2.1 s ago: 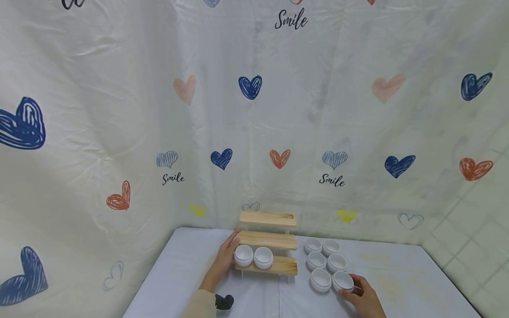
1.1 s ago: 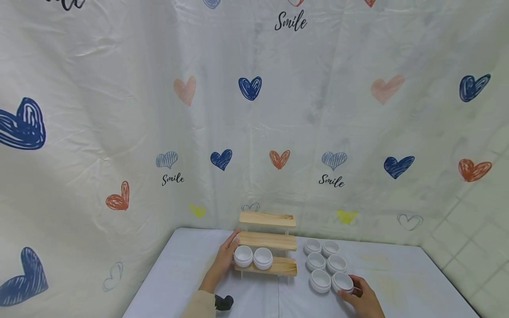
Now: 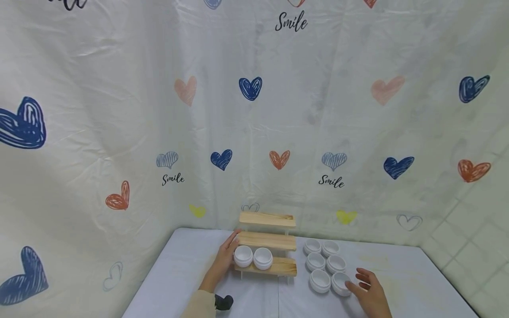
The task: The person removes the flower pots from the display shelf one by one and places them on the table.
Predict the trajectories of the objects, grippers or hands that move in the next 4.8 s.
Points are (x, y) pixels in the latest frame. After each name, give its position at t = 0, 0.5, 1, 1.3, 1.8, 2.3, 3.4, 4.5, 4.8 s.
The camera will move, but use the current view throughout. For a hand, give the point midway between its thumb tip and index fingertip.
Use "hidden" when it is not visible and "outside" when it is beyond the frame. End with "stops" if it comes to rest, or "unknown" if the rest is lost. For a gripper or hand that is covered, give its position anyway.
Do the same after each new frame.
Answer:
right hand: (358, 276) (331, 268) (300, 272) (292, 267) (283, 262) (277, 260) (271, 260) stops

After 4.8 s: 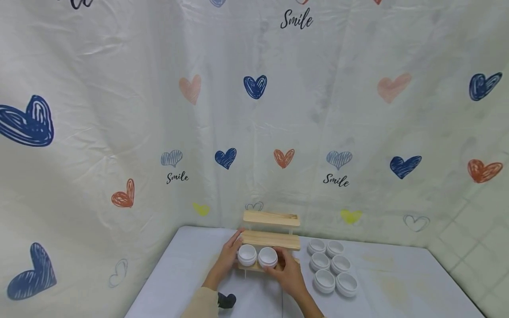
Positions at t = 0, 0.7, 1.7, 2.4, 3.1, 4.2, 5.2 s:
small white ceramic flower pot: (267, 257) (268, 257) (271, 258) (273, 260) (278, 266) (282, 270) (294, 278)
right hand: (274, 259) (275, 259) (277, 258) (279, 262) (284, 267) (288, 271) (300, 279)

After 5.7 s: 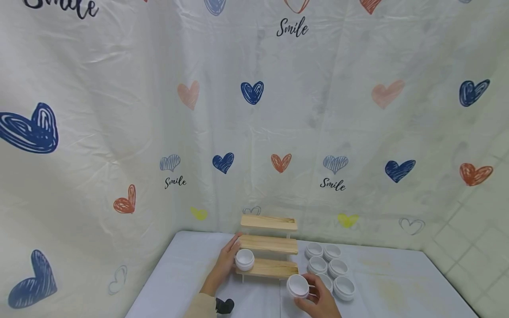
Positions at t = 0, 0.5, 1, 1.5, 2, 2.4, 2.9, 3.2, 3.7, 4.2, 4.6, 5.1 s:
small white ceramic flower pot: (297, 286) (302, 291) (306, 296) (311, 299) (319, 302) (322, 303) (326, 304) (327, 304) stops
right hand: (304, 289) (309, 292) (313, 298) (317, 301) (325, 305) (329, 306) (333, 306) (334, 306) (335, 308) stops

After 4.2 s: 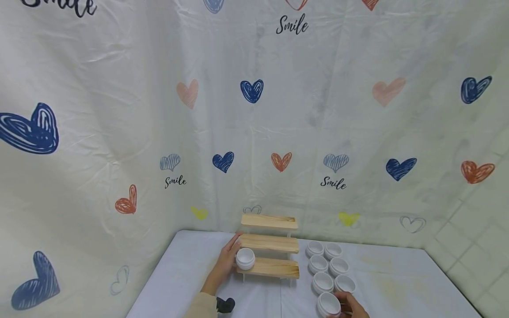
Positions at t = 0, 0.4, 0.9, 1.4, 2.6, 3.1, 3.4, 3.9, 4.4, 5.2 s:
right hand: (337, 307) (337, 308) (338, 308) (338, 308) (336, 306) (338, 306) (338, 301) (325, 283) (293, 275) (264, 262)

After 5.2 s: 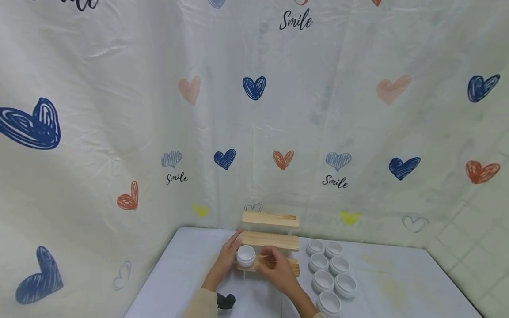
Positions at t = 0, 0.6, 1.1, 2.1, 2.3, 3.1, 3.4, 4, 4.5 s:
right hand: (265, 259) (257, 255) (254, 255) (255, 256) (255, 256) (255, 257) (255, 257) (258, 257) (260, 260)

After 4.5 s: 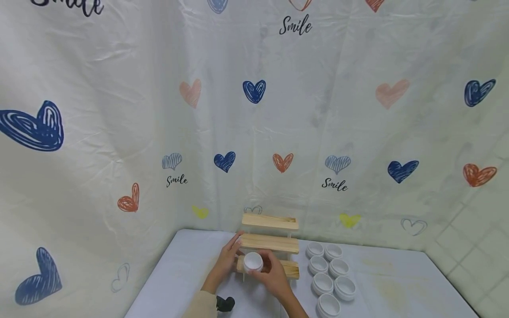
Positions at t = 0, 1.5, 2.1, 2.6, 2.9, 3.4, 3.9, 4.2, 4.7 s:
small white ceramic flower pot: (253, 262) (271, 272) (281, 274) (289, 276) (295, 277) (305, 280) (317, 284) (322, 287) (334, 293)
right hand: (259, 263) (276, 272) (287, 274) (295, 276) (301, 277) (311, 279) (323, 283) (329, 286) (341, 291)

